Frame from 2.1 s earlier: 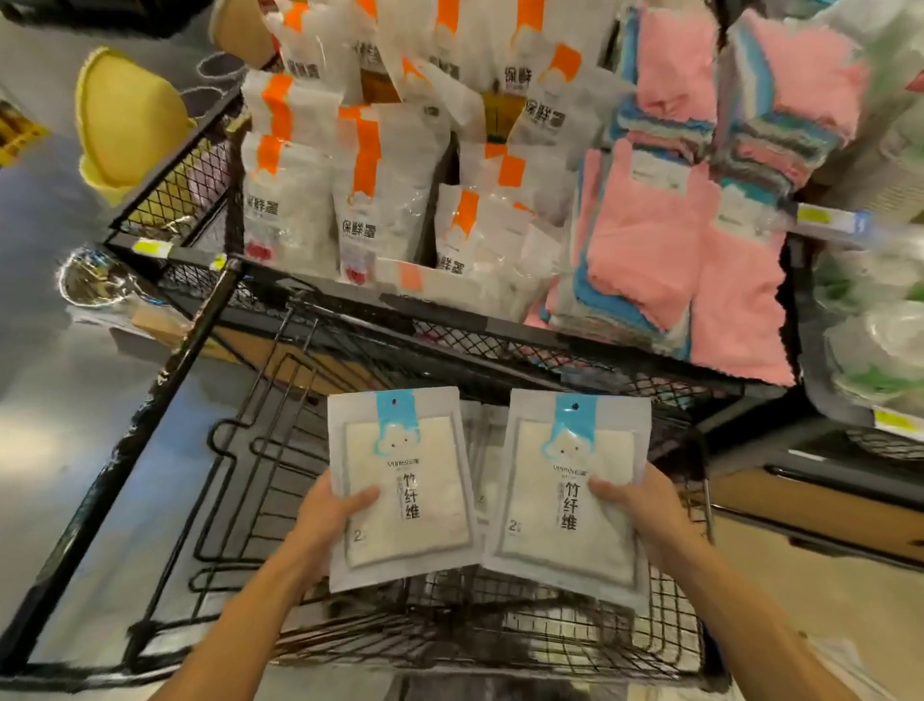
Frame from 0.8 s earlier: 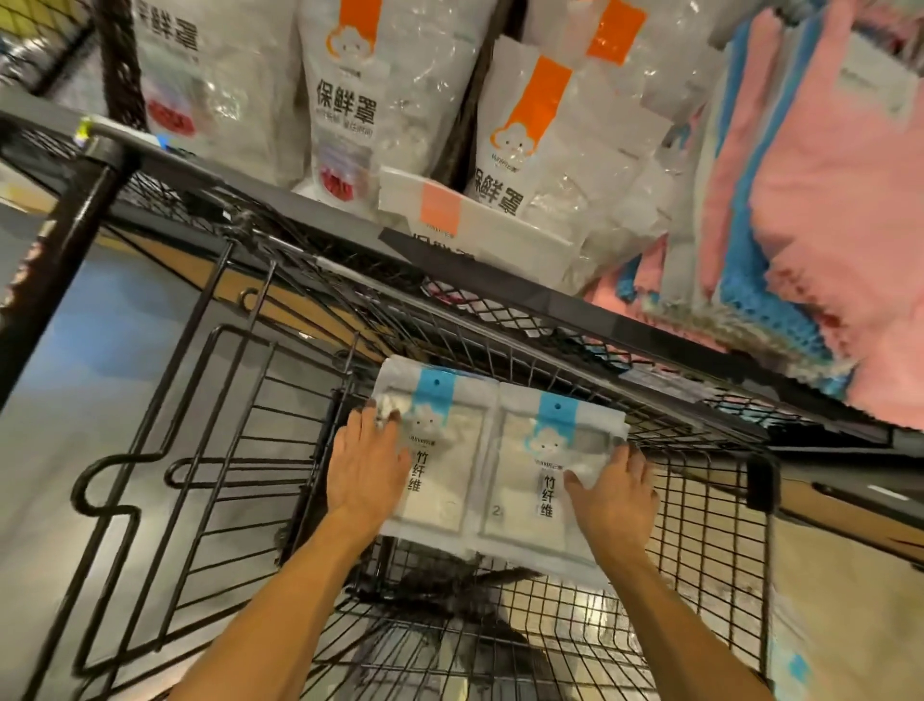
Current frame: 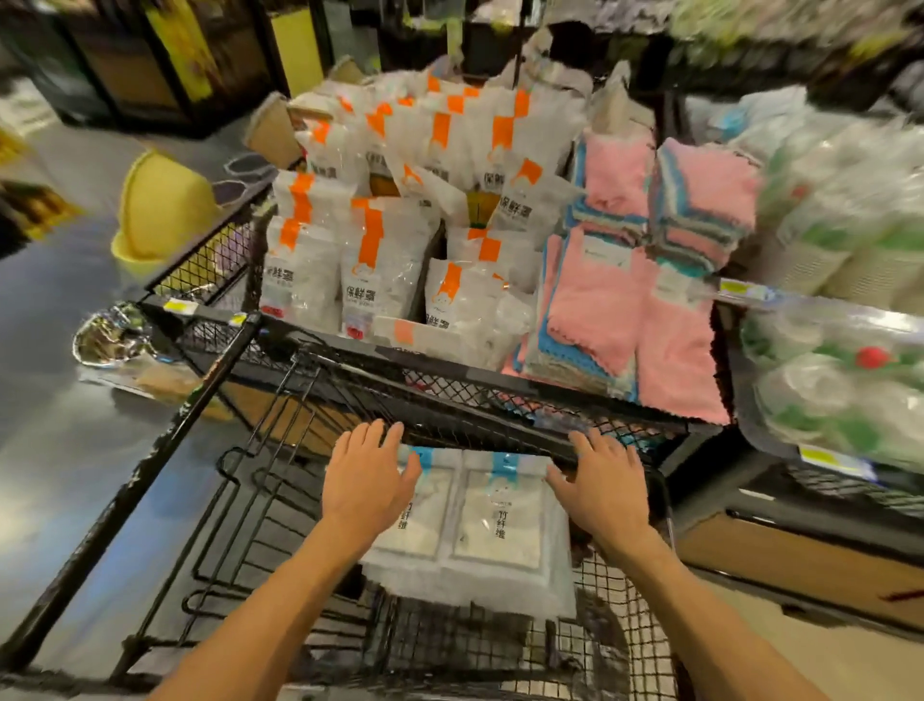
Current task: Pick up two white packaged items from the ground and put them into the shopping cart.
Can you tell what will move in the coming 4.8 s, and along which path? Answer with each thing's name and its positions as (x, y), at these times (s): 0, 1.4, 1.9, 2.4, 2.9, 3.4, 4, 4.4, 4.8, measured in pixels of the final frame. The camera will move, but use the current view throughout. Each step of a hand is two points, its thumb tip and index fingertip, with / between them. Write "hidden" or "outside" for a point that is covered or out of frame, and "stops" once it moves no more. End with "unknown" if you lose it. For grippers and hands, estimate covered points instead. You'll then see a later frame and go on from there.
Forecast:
left hand: (414, 451)/(393, 424) outside outside outside outside outside outside outside outside

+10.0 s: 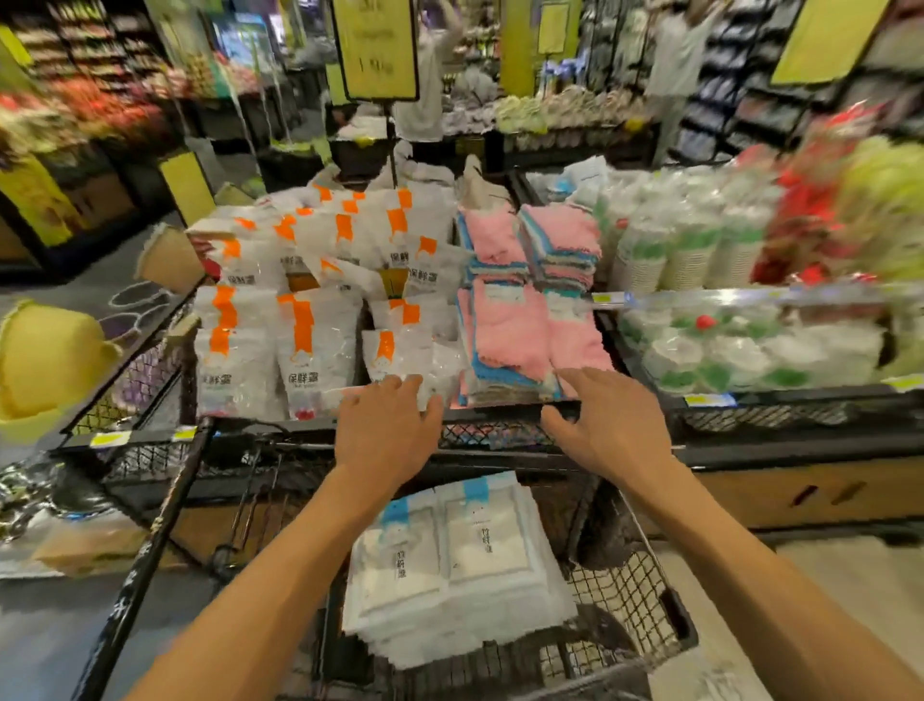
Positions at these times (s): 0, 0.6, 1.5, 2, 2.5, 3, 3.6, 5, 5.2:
left hand: (437, 390)/(418, 369) (759, 533)/(716, 488) outside outside outside outside outside outside outside
right hand: (540, 406)/(559, 371) outside unknown

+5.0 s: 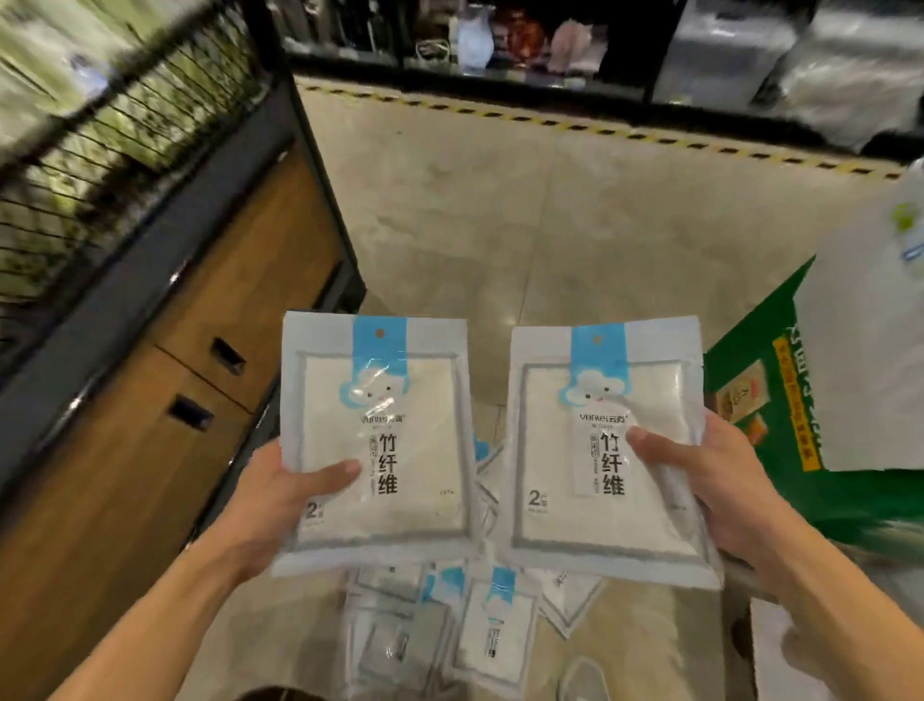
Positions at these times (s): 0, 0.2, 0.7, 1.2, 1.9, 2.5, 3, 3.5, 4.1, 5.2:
white cloth packet with blue tab: (378, 441) (115, 494) hidden hidden hidden hidden hidden hidden hidden hidden
white cloth packet with blue tab: (609, 451) (532, 436) hidden hidden hidden hidden hidden outside outside hidden
left hand: (369, 485)/(357, 445) (103, 556)/(106, 460) unknown
right hand: (627, 438)/(629, 409) (561, 418)/(563, 362) unknown

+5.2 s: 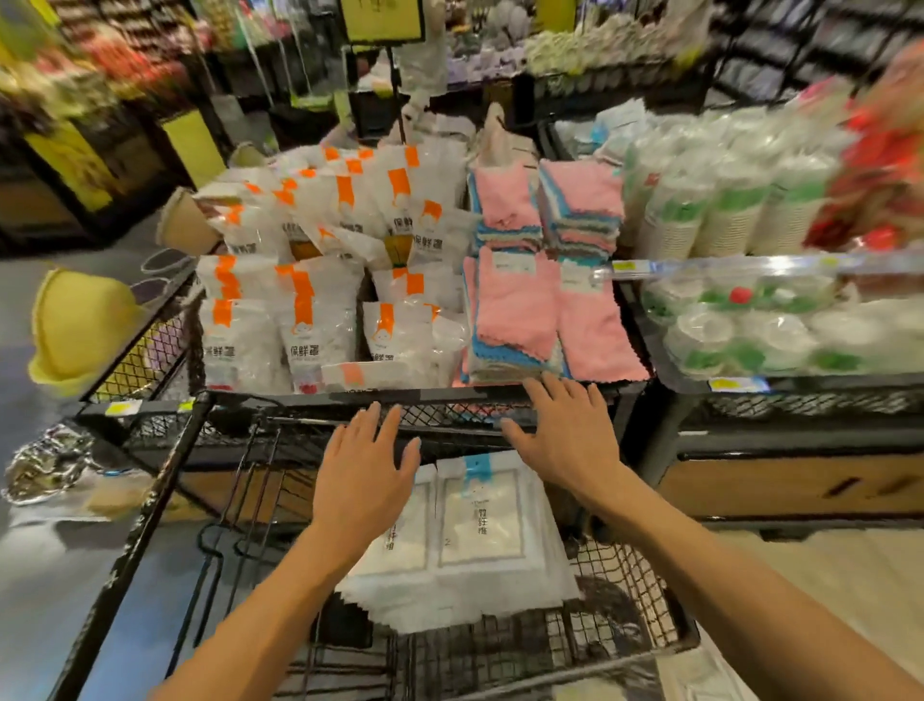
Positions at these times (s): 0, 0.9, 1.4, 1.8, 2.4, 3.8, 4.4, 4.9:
white cloth packet with blue tab: hidden hidden (880, 686) (880, 686) (880, 686) (876, 698) outside outside
left hand: (413, 436)/(393, 398) outside outside outside outside (870, 689)/(864, 675) outside outside
right hand: (502, 418)/(527, 377) outside outside outside outside outside outside outside

